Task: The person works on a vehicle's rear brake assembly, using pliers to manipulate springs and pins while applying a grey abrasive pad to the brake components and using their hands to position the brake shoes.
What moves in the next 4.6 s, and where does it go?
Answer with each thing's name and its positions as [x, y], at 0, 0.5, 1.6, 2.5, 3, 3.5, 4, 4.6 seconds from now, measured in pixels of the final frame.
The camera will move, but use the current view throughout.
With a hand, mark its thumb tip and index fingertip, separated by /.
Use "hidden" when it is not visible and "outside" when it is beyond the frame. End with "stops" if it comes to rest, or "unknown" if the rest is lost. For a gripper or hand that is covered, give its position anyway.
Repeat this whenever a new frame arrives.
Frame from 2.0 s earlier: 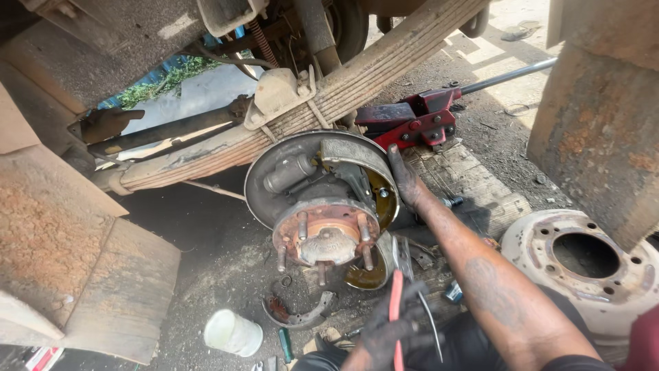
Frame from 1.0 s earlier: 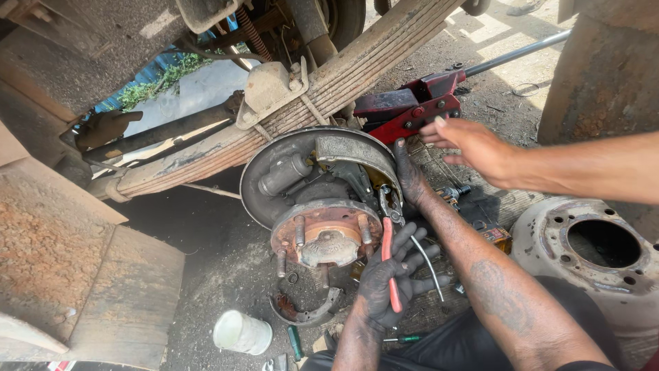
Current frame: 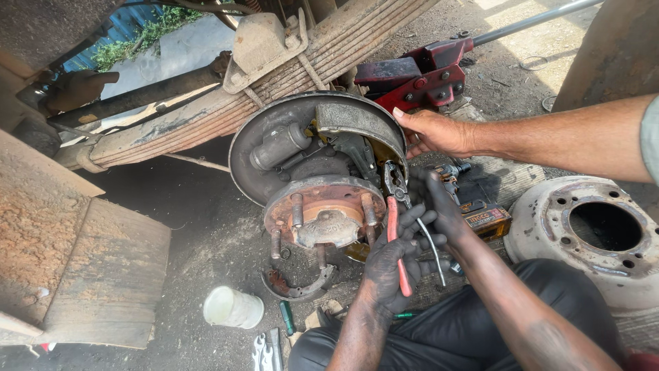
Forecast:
red-handled pliers: [399, 201] [398, 192] [403, 190] [399, 191] [400, 190] [403, 195] [413, 204] [399, 205]
left hand: [414, 244]/[420, 206] [404, 215]/[419, 204] [413, 214]/[422, 199] [403, 209]/[415, 192] [404, 206]/[426, 198] [410, 224]/[417, 206] [404, 231]/[417, 229] [391, 258]/[384, 232]
right hand: [399, 110]/[389, 143] [391, 110]/[378, 138] [395, 109]/[383, 137] [393, 109]/[378, 134] [396, 110]/[387, 141] [400, 108]/[397, 135] [401, 105]/[390, 136] [396, 105]/[382, 137]

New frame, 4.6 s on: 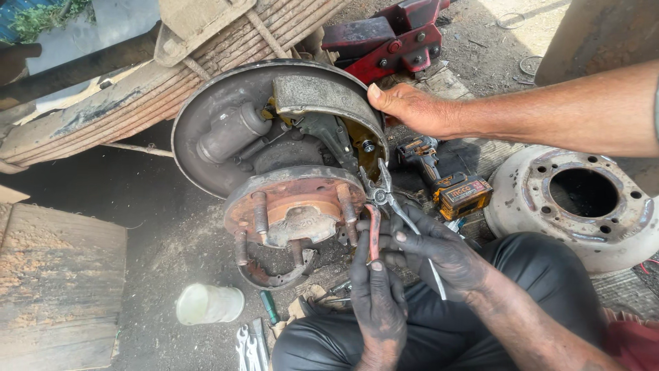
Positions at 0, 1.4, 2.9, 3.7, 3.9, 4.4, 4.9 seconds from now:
red-handled pliers: [382, 204] [376, 191] [327, 154] [116, 286] [29, 344] [293, 282] [388, 231]
left hand: [375, 264]/[366, 234] [395, 258]/[365, 218] [460, 264]/[423, 216] [395, 292]/[368, 235] [399, 291]/[374, 237] [210, 259]/[209, 252] [230, 178]/[247, 179]
right hand: [375, 90]/[360, 126] [407, 213]/[379, 212] [376, 96]/[362, 124] [358, 145]/[353, 159] [396, 203]/[383, 209] [403, 183]/[383, 189] [384, 93]/[366, 126]

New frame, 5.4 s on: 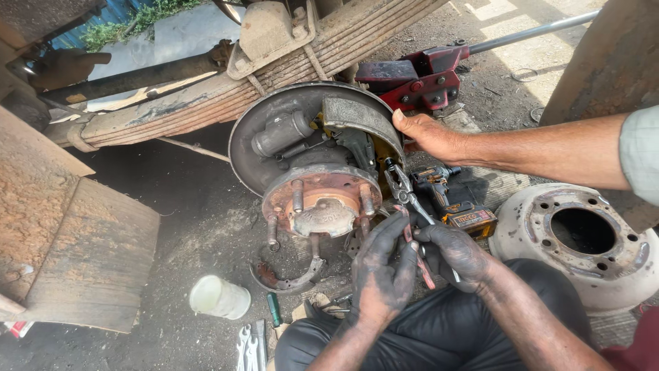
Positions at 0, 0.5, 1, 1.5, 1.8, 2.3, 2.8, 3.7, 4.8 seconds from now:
red-handled pliers: [406, 202] [411, 203] [412, 255] [401, 261] [393, 268] stops
yellow brake shoe with grey lining and lever: [368, 120] [368, 120] [368, 120] [368, 120] [368, 120] [368, 120] [326, 122] [331, 117] [331, 117]
brake return spring: [295, 151] [295, 151] [295, 151] [295, 151] [295, 151] [295, 151] [274, 150] stops
left hand: [412, 246]/[405, 216] [391, 239]/[386, 215] [357, 284]/[361, 271] [344, 284]/[345, 274] [337, 292]/[338, 280] [244, 183]/[255, 180] [257, 164]/[260, 161] [263, 166]/[259, 165] [266, 164]/[255, 162]
right hand: [398, 118]/[380, 140] [424, 236]/[411, 237] [431, 278]/[431, 265] [429, 271]/[422, 250] [424, 268]/[419, 255] [369, 152]/[368, 135] [320, 136]/[287, 106] [364, 164]/[367, 127] [380, 174]/[378, 164]

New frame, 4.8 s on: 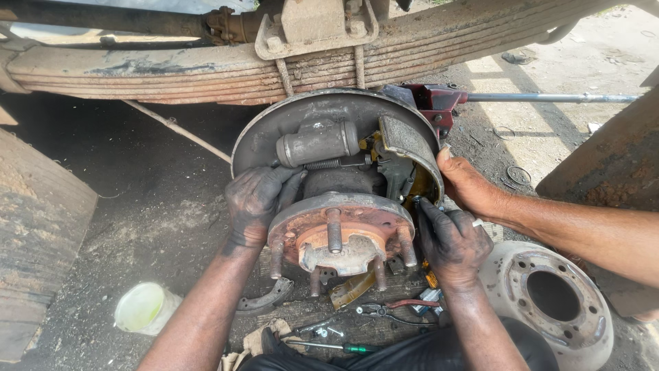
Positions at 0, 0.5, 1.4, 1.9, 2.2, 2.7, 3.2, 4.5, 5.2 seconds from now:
yellow brake shoe with grey lining and lever: [414, 147] [414, 147] [414, 147] [414, 147] [414, 147] [414, 147] [414, 147] [394, 154] [396, 159]
right hand: [420, 213]/[425, 203] [412, 208]/[414, 194] [413, 205]/[422, 202] [404, 209]/[421, 199] [411, 208]/[417, 199] [411, 208]/[438, 212] [411, 211]/[420, 206] [392, 185]/[369, 150] [401, 185]/[367, 150]

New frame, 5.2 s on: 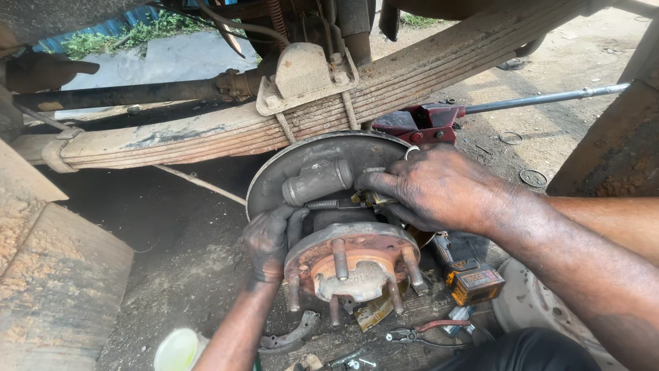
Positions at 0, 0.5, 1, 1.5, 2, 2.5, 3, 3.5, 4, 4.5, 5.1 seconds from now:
yellow brake shoe with grey lining and lever: [386, 185] [381, 185] [380, 184] [377, 183] [383, 185] [380, 183] [375, 176] [370, 180] [386, 188] [387, 179] [372, 180]
left hand: [306, 208]/[295, 209] [319, 214]/[307, 207] [310, 213]/[302, 209] [307, 216]/[300, 214] [304, 209]/[297, 208] [297, 215]/[293, 209] [252, 234]/[256, 232] [415, 239]/[421, 237] [413, 224]/[423, 225] [416, 220]/[417, 230] [412, 217]/[417, 228]
right hand: [395, 208]/[360, 179] [391, 206]/[359, 178] [382, 206]/[369, 181] [399, 195]/[370, 172] [388, 210]/[374, 185] [390, 205]/[370, 182] [378, 198]/[373, 169] [383, 191]/[373, 180] [380, 200]/[380, 170] [380, 196]/[377, 168] [371, 202]/[368, 178]

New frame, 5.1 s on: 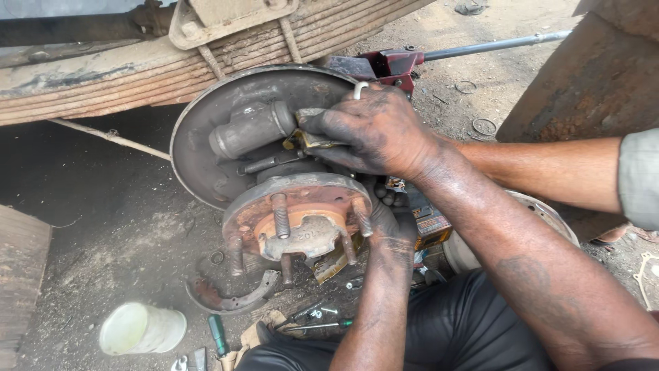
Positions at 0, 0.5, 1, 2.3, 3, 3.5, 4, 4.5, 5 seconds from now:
yellow brake shoe with grey lining and lever: [319, 130] [329, 129] [340, 133] hidden hidden [345, 121] [365, 132] [377, 125] [378, 132]
left hand: [368, 170]/[374, 182] [367, 172]/[378, 178] [376, 176]/[382, 181] [290, 268]/[289, 273] [308, 268]/[301, 267] [349, 305]/[346, 298] [292, 206]/[289, 196] [333, 158]/[317, 159] [315, 166]/[313, 157]
right hand: [320, 155]/[314, 127] [331, 157]/[321, 127] [349, 154]/[333, 126] unknown

